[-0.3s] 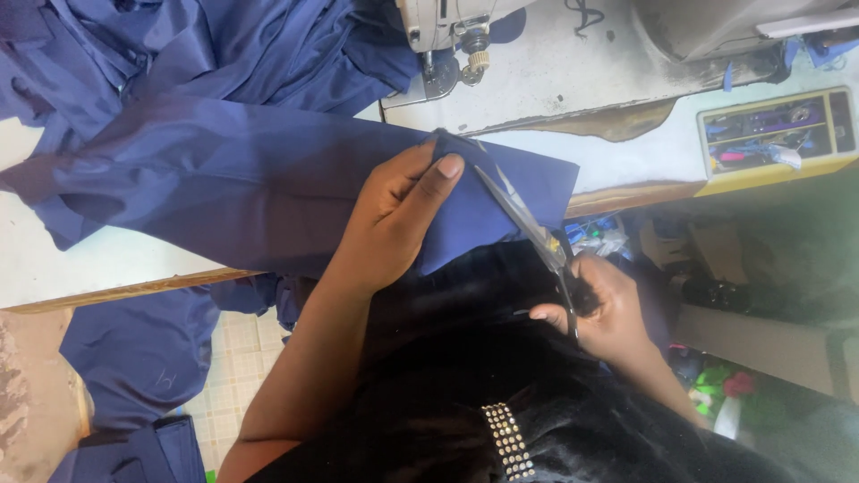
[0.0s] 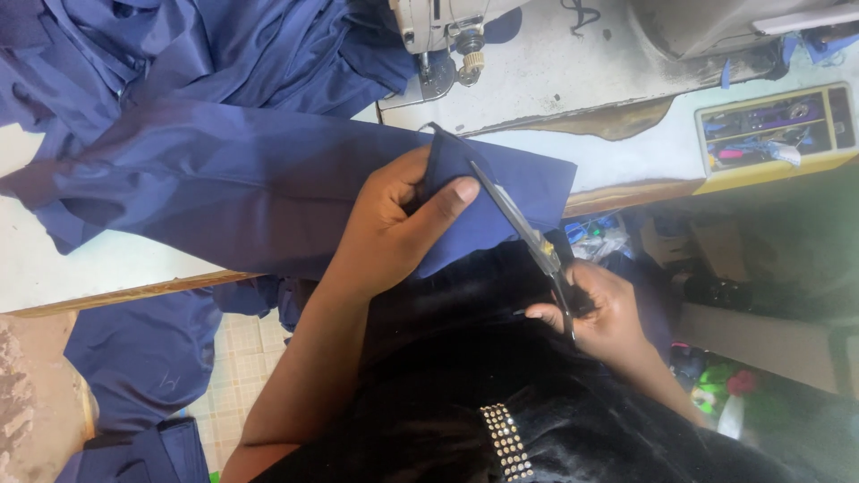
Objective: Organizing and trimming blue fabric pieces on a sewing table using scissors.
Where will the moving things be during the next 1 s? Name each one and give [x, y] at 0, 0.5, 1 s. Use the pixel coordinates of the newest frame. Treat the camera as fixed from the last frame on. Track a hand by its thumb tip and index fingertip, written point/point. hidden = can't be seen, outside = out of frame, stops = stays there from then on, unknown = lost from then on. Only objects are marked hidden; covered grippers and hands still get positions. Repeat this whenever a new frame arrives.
metal scissors with black handles: [541, 247] [547, 248] [563, 253]
long blue fabric piece: [289, 188] [301, 193] [330, 197]
left hand: [482, 172]/[470, 200] [531, 212]/[509, 229] [566, 241]/[522, 253]

